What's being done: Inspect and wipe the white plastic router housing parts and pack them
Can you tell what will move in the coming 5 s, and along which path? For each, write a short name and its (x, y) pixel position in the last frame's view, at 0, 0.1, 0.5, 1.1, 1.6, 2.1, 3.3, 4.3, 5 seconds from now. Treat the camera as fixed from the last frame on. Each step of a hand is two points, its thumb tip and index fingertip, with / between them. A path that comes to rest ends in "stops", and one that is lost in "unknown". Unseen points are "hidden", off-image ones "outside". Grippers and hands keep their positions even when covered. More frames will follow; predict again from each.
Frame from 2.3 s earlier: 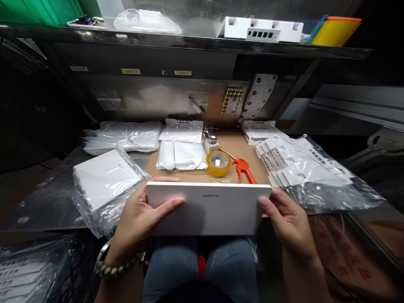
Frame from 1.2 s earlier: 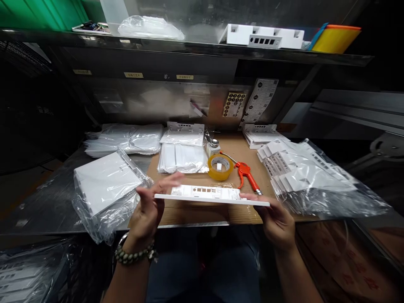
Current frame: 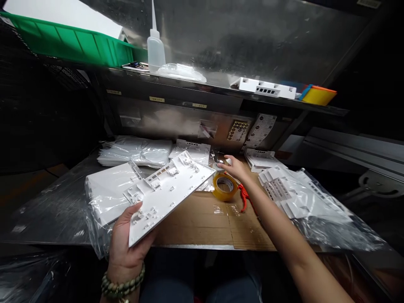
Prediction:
white plastic router housing: (169, 194) (167, 194) (166, 192) (165, 193) (168, 188) (177, 191) (189, 194) (179, 195) (180, 214)
small white wipe: (226, 162) (223, 163) (222, 163) (224, 160) (222, 162) (225, 171) (190, 230) (209, 213) (237, 196)
left hand: (142, 207)/(148, 189) (142, 211)/(143, 188) (139, 210)/(141, 182) (140, 210)/(139, 185) (145, 203)/(145, 180) (151, 204)/(153, 188) (176, 207)/(177, 188) (160, 202)/(164, 189) (152, 219)/(163, 194)
right hand: (221, 165)/(224, 159) (219, 166)/(222, 161) (218, 166)/(221, 161) (221, 159)/(226, 157) (223, 163)/(221, 162) (225, 172)/(224, 168) (203, 224)/(201, 220) (214, 217)/(211, 214) (239, 199)/(237, 196)

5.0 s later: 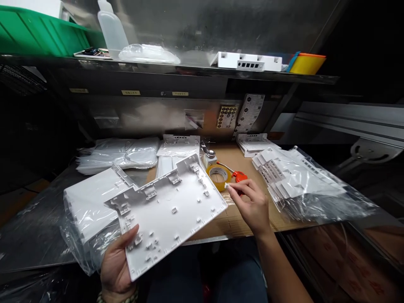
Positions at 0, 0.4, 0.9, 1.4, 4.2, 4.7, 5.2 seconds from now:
white plastic router housing: (169, 215) (175, 234) (187, 219) (187, 219) outside outside (149, 289)
small white wipe: (227, 186) (223, 174) (219, 176) (180, 200) hidden hidden hidden
orange air blow gun: (239, 176) (239, 176) (239, 176) (239, 176) hidden hidden (251, 176)
left hand: (137, 227)/(148, 197) (142, 246)/(142, 218) (176, 226)/(164, 207) (190, 218)/(174, 195) outside unknown
right hand: (230, 189)/(227, 186) (226, 176)/(222, 173) (225, 180)/(222, 176) (189, 202)/(183, 196) unknown

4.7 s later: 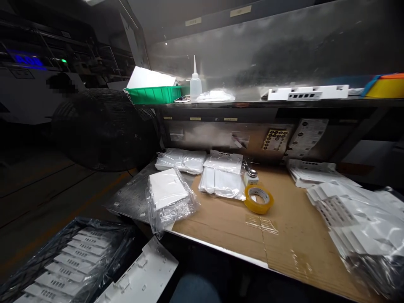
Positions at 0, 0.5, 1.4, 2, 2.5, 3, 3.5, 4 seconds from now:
white plastic router housing: (168, 276) (184, 267) (308, 244) (307, 245) (281, 233) (273, 219) (252, 209) (247, 204)

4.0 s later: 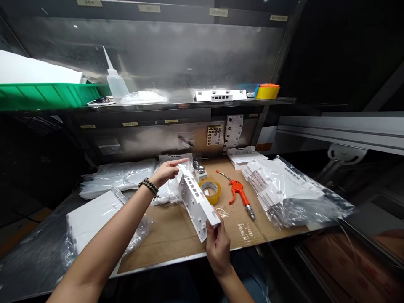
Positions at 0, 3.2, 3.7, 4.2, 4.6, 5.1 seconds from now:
white plastic router housing: hidden hidden (203, 208) (169, 226) (187, 227) (195, 228)
clear plastic bag: (169, 191) (183, 190) stops

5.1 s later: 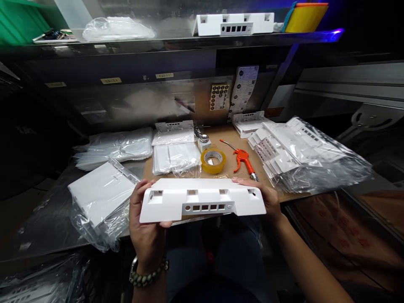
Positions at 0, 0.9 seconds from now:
left hand: (170, 221)/(148, 185) (169, 234)/(144, 192)
right hand: (243, 195)/(241, 181) (261, 201)/(257, 191)

